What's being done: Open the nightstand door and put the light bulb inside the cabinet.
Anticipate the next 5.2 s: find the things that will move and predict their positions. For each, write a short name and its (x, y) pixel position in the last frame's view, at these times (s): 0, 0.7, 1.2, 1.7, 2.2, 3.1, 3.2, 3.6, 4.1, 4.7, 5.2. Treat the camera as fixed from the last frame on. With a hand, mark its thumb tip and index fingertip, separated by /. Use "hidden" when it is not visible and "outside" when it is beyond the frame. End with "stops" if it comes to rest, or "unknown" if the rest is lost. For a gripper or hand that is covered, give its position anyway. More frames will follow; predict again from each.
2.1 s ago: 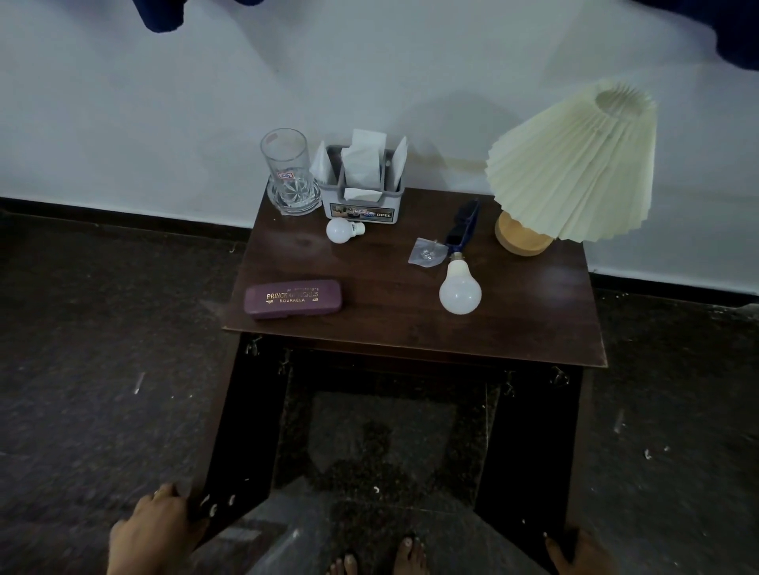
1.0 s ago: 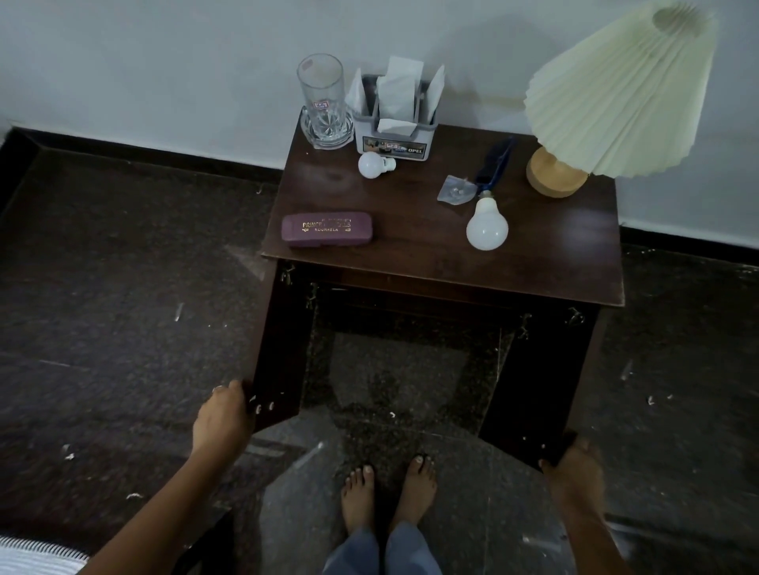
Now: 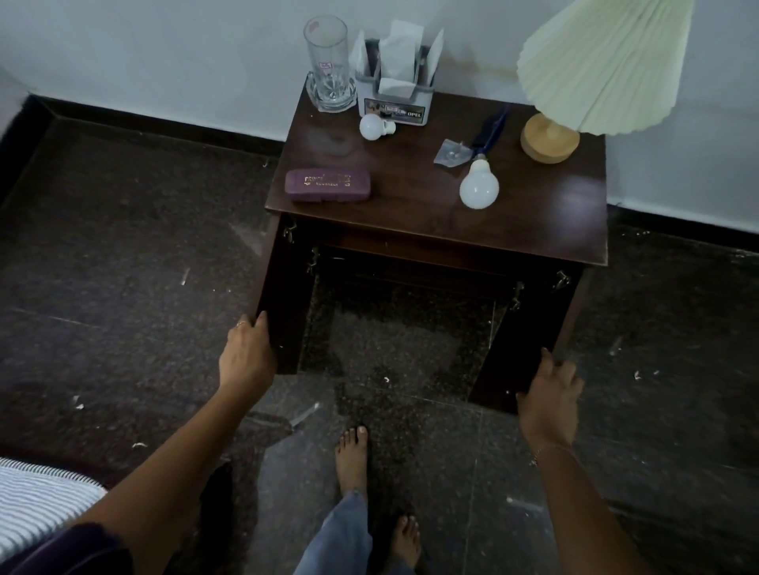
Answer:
large white light bulb: (479, 186) (479, 186) (479, 186) (475, 188) (447, 244) (415, 249) (417, 242) stops
dark wooden cabinet door: (536, 338) (546, 326) stops
left hand: (267, 347)/(263, 312) (316, 206)/(293, 177) (407, 187)/(407, 154) (464, 197)/(463, 178) (437, 267)/(433, 240) (411, 259)/(405, 244) (411, 251)/(405, 235) (406, 248)/(395, 226) (404, 256)/(398, 232) (403, 245)/(407, 234) (402, 243)/(406, 254)
right hand: (525, 398)/(546, 354) (394, 212)/(394, 192) (485, 177)/(499, 154) (478, 194)/(490, 176) (447, 259)/(459, 235) (416, 257)/(424, 241) (418, 248)/(425, 233) (418, 254)/(432, 233) (420, 256)/(432, 235) (429, 251)/(435, 233) (434, 262)/(428, 254)

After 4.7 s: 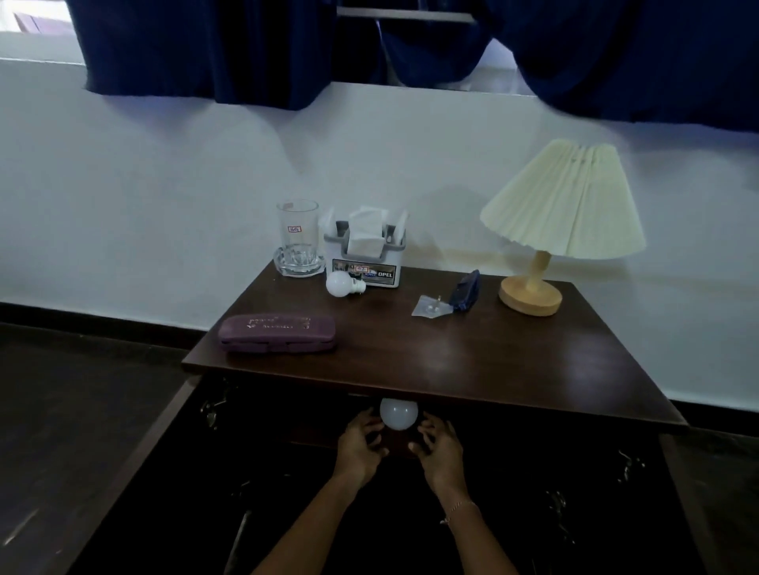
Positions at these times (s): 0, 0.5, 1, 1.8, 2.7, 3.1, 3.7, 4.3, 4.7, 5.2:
clear adhesive hook: (432, 307) (432, 307) (432, 307) (397, 358) (343, 437) (336, 421) (341, 415) stops
left hand: (381, 430)/(386, 413) (382, 402)/(389, 421) (410, 312)/(402, 294) (360, 376)/(356, 350) (318, 459)/(312, 435) (319, 424)/(318, 411) (315, 446)/(317, 410) (313, 429)/(345, 412) (317, 320)/(327, 300) (313, 260)/(321, 266)
right hand: (419, 441)/(424, 414) (435, 428)/(423, 419) (449, 332)/(447, 302) (415, 373)/(415, 358) (356, 462)/(348, 439) (352, 436)/(338, 423) (353, 444)/(334, 422) (362, 430)/(342, 403) (384, 333)/(371, 307) (385, 298)/(377, 282)

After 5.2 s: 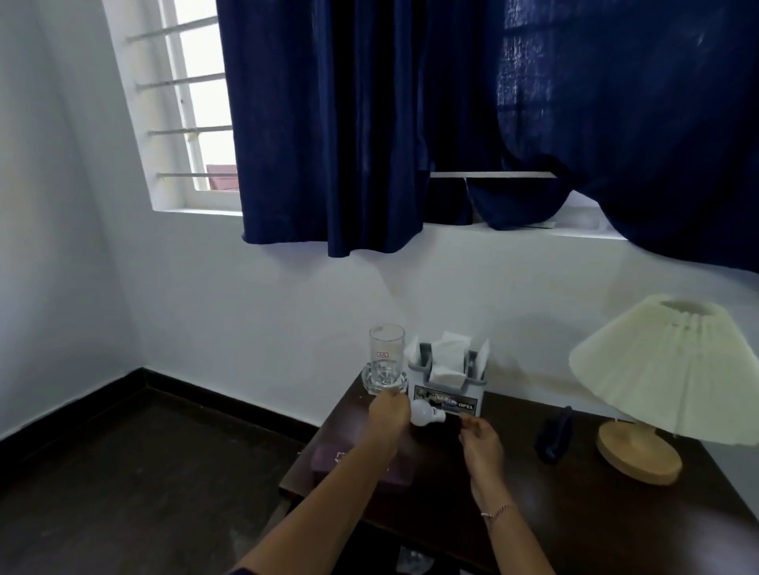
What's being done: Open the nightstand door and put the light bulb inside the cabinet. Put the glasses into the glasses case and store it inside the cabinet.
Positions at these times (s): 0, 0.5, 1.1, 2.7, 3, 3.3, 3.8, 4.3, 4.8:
small white light bulb: (425, 413) (426, 415) (473, 509) hidden outside stops
purple glasses case: (338, 460) (338, 460) (338, 460) (338, 460) (338, 460) (338, 460) (338, 460) (350, 460) (402, 470)
left hand: (397, 397)/(404, 399) (409, 402)/(422, 410) (449, 489)/(462, 502) unknown
right hand: (465, 434)/(457, 416) (448, 428)/(440, 410) (511, 535)/(510, 505) outside outside outside (430, 522)/(412, 495) (360, 483)/(359, 443) (419, 486)/(414, 452)

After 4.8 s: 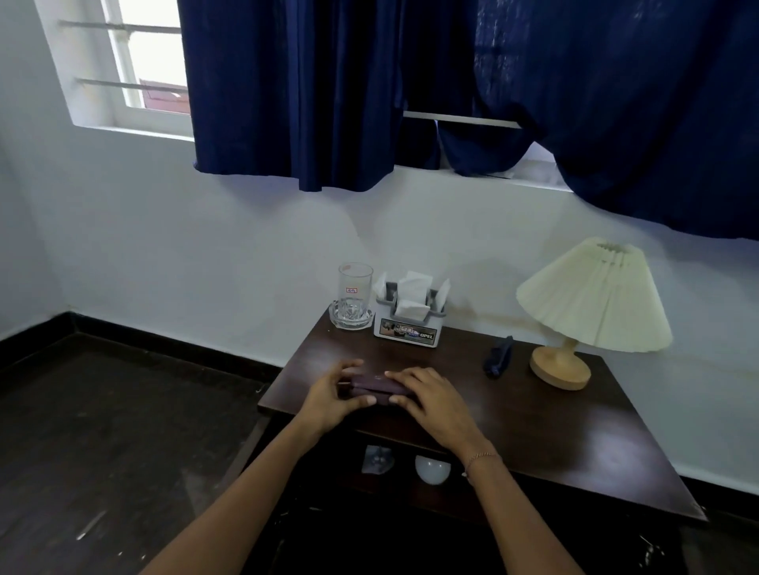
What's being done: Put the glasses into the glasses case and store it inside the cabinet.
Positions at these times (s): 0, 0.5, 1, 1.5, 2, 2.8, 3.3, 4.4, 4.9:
blue glasses: (498, 357) (498, 357) (498, 357) (494, 361) (400, 375) (385, 384) (391, 392) (395, 396) (396, 398)
purple glasses case: (375, 385) (393, 384) (395, 382) (397, 382) (395, 382) (394, 373) (396, 375) (401, 380) (400, 382)
right hand: (392, 395)/(386, 371) (403, 353)/(397, 351) (470, 363)/(490, 344) (495, 385)/(506, 370) (430, 391)/(429, 389) (414, 394)/(408, 370) (420, 395)/(421, 379) (430, 397)/(420, 380) (400, 413)/(446, 349)

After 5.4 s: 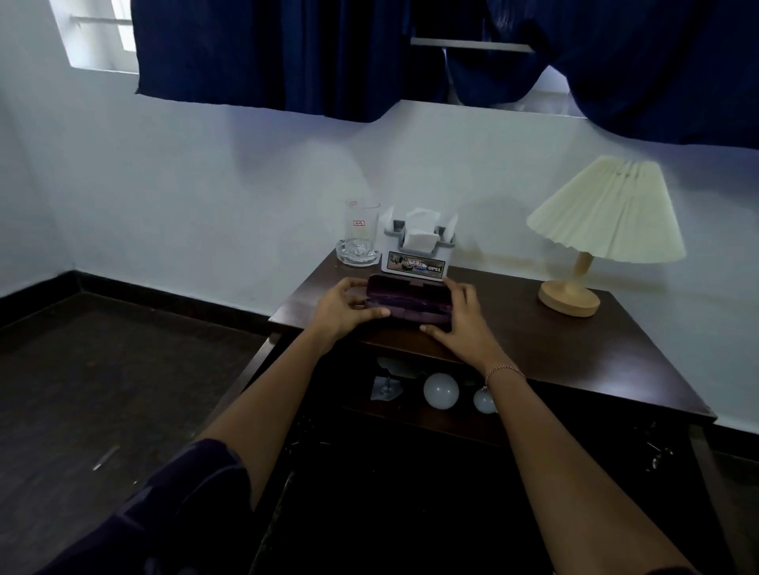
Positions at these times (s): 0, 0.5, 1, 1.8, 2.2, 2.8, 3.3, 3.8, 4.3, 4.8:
purple glasses case: (408, 301) (406, 304) (402, 320) (372, 402) (377, 390) (380, 383) (380, 383) (380, 383) (380, 383) hidden
dark wooden cabinet door: (247, 382) (247, 382) (247, 382) (247, 382) (247, 382) (247, 382) (247, 382) (258, 476) (308, 468) (336, 432)
dark wooden cabinet door: (688, 498) (688, 498) (688, 498) (688, 498) (688, 498) (688, 498) (688, 498) outside outside (544, 533)
left hand: (390, 314)/(373, 287) (385, 308)/(383, 287) (379, 328)/(372, 305) (348, 406)/(341, 384) (348, 400)/(346, 372) (344, 402)/(343, 353) (216, 420)/(224, 372) (219, 521)/(212, 509) (364, 482)/(340, 501) (431, 431)/(410, 451)
right hand: (422, 326)/(444, 278) (432, 323)/(431, 293) (434, 339)/(428, 305) (398, 431)/(396, 410) (412, 453)/(398, 417) (427, 449)/(418, 417) (594, 517)/(570, 441) outside (635, 565)/outside (500, 443)/(497, 487)

